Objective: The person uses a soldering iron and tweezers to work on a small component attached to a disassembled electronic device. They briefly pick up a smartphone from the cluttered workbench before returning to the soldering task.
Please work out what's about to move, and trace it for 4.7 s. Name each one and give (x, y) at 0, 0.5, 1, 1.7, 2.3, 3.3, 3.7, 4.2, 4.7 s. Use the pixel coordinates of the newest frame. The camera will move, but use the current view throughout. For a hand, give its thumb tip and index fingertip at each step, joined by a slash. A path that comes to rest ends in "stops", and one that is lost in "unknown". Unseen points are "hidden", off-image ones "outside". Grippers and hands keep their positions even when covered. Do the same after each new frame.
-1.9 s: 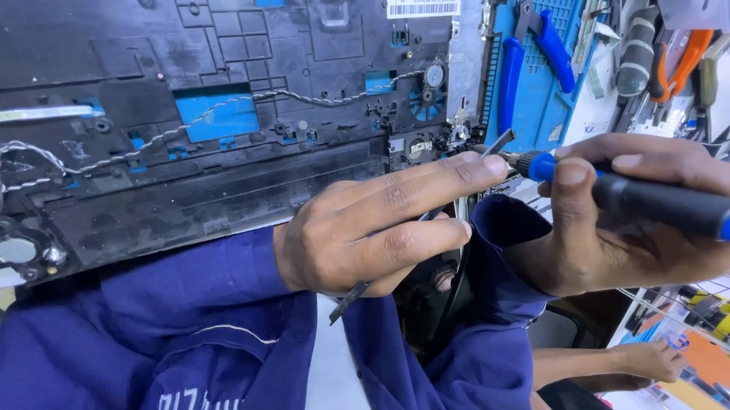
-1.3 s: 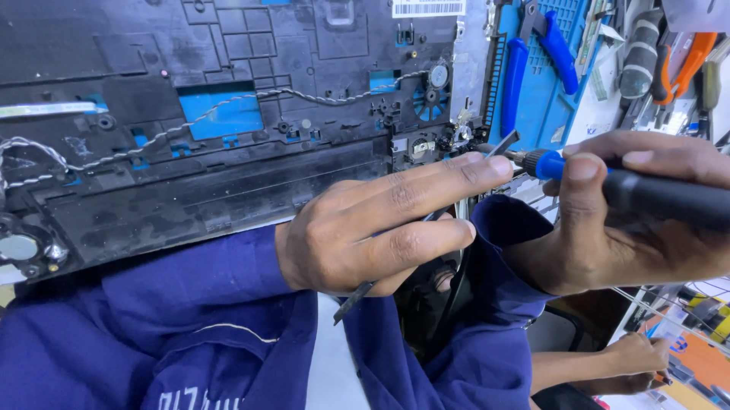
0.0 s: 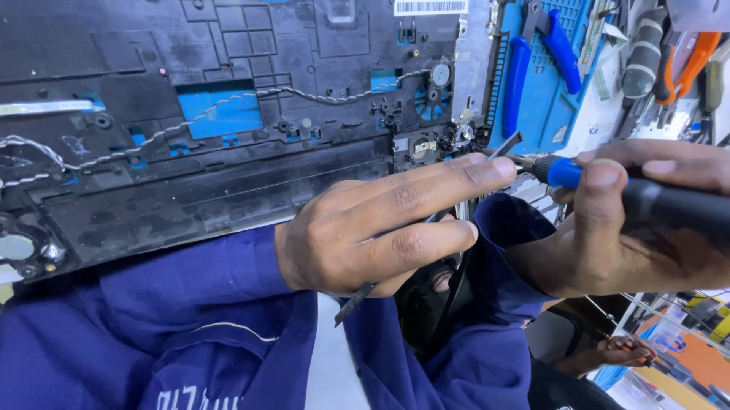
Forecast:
blue and black soldering iron: (627, 195) (608, 186) (664, 212) (663, 197) (650, 181) (635, 189) (631, 194) (638, 208) (656, 223)
left hand: (451, 234)/(469, 230) (456, 230)/(472, 226) (440, 232)/(472, 228) (435, 238)/(472, 229) (440, 232)/(472, 227) (439, 234)/(471, 225) (437, 231)/(470, 227) (439, 227)/(472, 227) (444, 235)/(471, 227)
right hand: (613, 154)/(661, 175) (592, 146)/(651, 173) (649, 182)/(698, 192) (644, 183)/(724, 153) (630, 158)/(683, 160) (621, 149)/(674, 180) (618, 152)/(673, 186) (626, 166)/(686, 199) (650, 184)/(704, 210)

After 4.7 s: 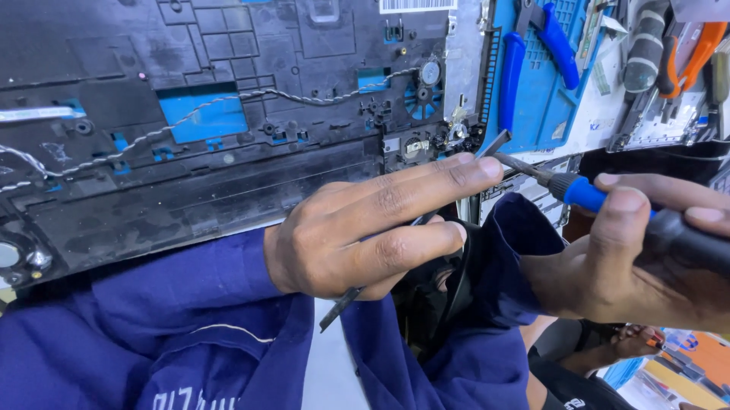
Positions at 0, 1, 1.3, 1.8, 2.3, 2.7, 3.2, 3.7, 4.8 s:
blue and black soldering iron: (650, 224) (614, 206) (706, 215) (670, 93) (625, 113) (614, 121) (608, 121) (619, 122) (621, 121)
thin black plastic strip: (416, 223) (415, 223) (418, 220) (438, 216) (445, 203) (440, 196) stops
left hand: (429, 240)/(459, 231) (419, 246)/(457, 230) (431, 238)/(462, 226) (461, 219)/(476, 219) (460, 203)/(471, 205) (458, 193)/(479, 195) (458, 189)/(478, 190) (458, 189)/(481, 192) (459, 190)/(475, 197)
right hand: (644, 185)/(700, 210) (601, 164)/(678, 203) outside/(697, 195) (683, 97)/(699, 57) (649, 101)/(610, 107) (631, 109)/(602, 113) (628, 107)/(601, 113) (634, 116)/(607, 118) (635, 124)/(609, 126)

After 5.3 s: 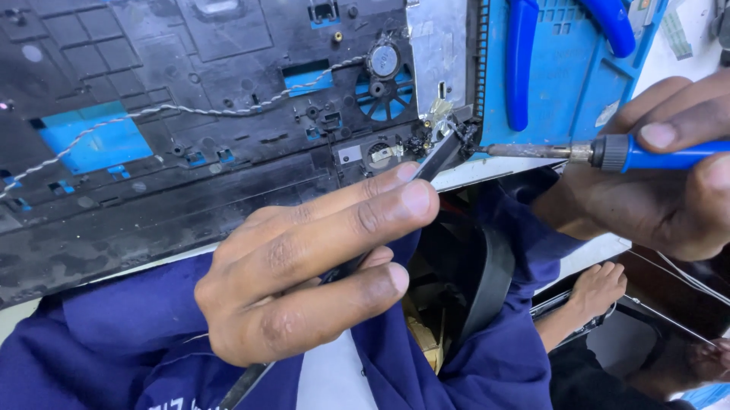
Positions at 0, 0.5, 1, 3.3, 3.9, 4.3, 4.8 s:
blue and black soldering iron: (693, 156) (677, 190) (667, 202) (650, 255) (657, 254) (652, 254) (650, 258)
left hand: (384, 254)/(390, 273) (382, 260)/(390, 275) (380, 261)/(388, 276) (383, 269)/(398, 280) (382, 271)/(395, 280) (376, 270)/(389, 282) (383, 266)/(395, 280)
right hand: (716, 168)/(666, 163) (685, 184)/(699, 177) (681, 199)/(700, 194) (692, 264)/(591, 214) (645, 231)/(620, 246) (631, 232)/(599, 231) (664, 255)/(652, 250)

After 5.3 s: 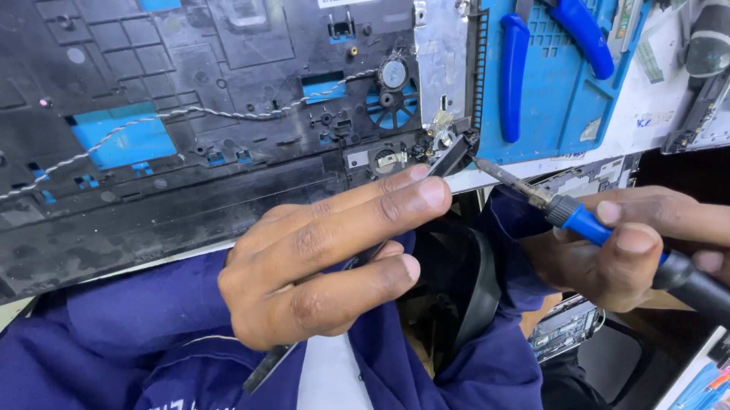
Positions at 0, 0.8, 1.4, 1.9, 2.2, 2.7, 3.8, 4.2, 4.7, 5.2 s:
blue and black soldering iron: (639, 252) (642, 252) (659, 253) (605, 304) (564, 343) (544, 317) (535, 315) (646, 341) outside hidden
thin black plastic strip: (357, 260) (356, 258) (350, 253) (354, 261) (347, 273) (344, 266) (340, 265) (362, 286) (377, 391) (370, 348)
left hand: (395, 248)/(406, 259) (394, 249)/(404, 259) (390, 241)/(401, 253) (381, 257)/(401, 264) (356, 291)/(399, 277) (358, 285)/(396, 271) (364, 284)/(392, 270) (372, 318)/(411, 314) (401, 397)/outside (391, 337)/(426, 356)
right hand: (647, 249)/(692, 246) (639, 231)/(645, 256) (641, 220)/(684, 250) unknown

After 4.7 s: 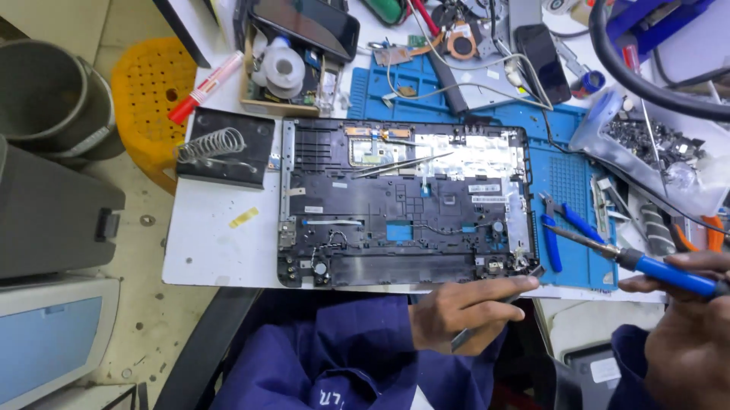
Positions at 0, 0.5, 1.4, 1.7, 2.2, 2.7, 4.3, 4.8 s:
blue and black soldering iron: (698, 284) (432, 123) (269, 113) (283, 134) stops
thin black plastic strip: (497, 307) (487, 316) (478, 303) (480, 301) (480, 297) (493, 277) (481, 308) (470, 313)
black smartphone with lit screen: (306, 23) (306, 23) (306, 23) (306, 23) (306, 23) (306, 23) (281, 4) (278, 15)
left hand: (507, 313)/(519, 313) (497, 311)/(515, 309) (496, 312)/(508, 303) (496, 313)/(510, 304) (493, 307)/(511, 286) (494, 300)/(507, 295) (495, 314)/(505, 304) (493, 316)/(501, 303)
right hand: (724, 293)/(710, 261) (440, 141)/(430, 105) (283, 126)/(271, 98) (291, 176)/(287, 157) (421, 154)/(406, 161) (387, 62)/(392, 58) outside outside

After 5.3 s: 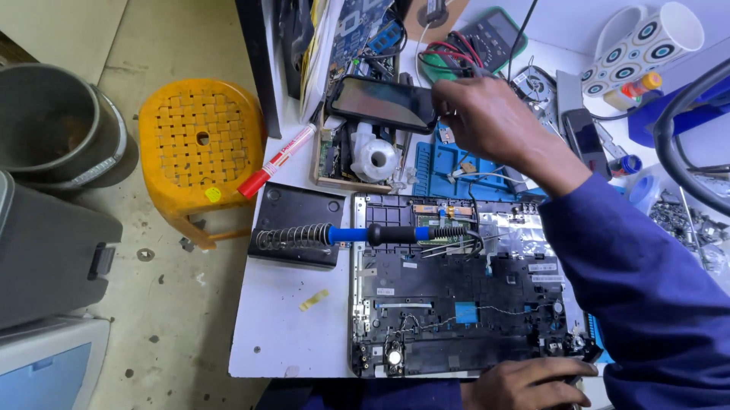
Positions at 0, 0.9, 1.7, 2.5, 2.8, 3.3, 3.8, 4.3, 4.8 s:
thin black plastic strip: hidden hidden hidden hidden hidden (554, 392) (565, 398) outside (505, 387)
black smartphone with lit screen: (382, 102) (381, 98) (400, 53) (383, 73) (385, 71) (395, 82) stops
left hand: outside/(585, 399) (574, 408)/(586, 397) (573, 408)/(585, 394) (565, 402)/(581, 395) (568, 402)/(583, 396) (571, 400)/(583, 399) (580, 406)/(594, 408) outside (519, 396)/(524, 406)
right hand: (449, 111)/(441, 114) (405, 127)/(393, 65) (425, 109)/(419, 23) (399, 114)/(402, 43) (401, 118)/(401, 43) (466, 123)/(466, 61) (652, 313)/(655, 264) outside (410, 282)/(382, 249)

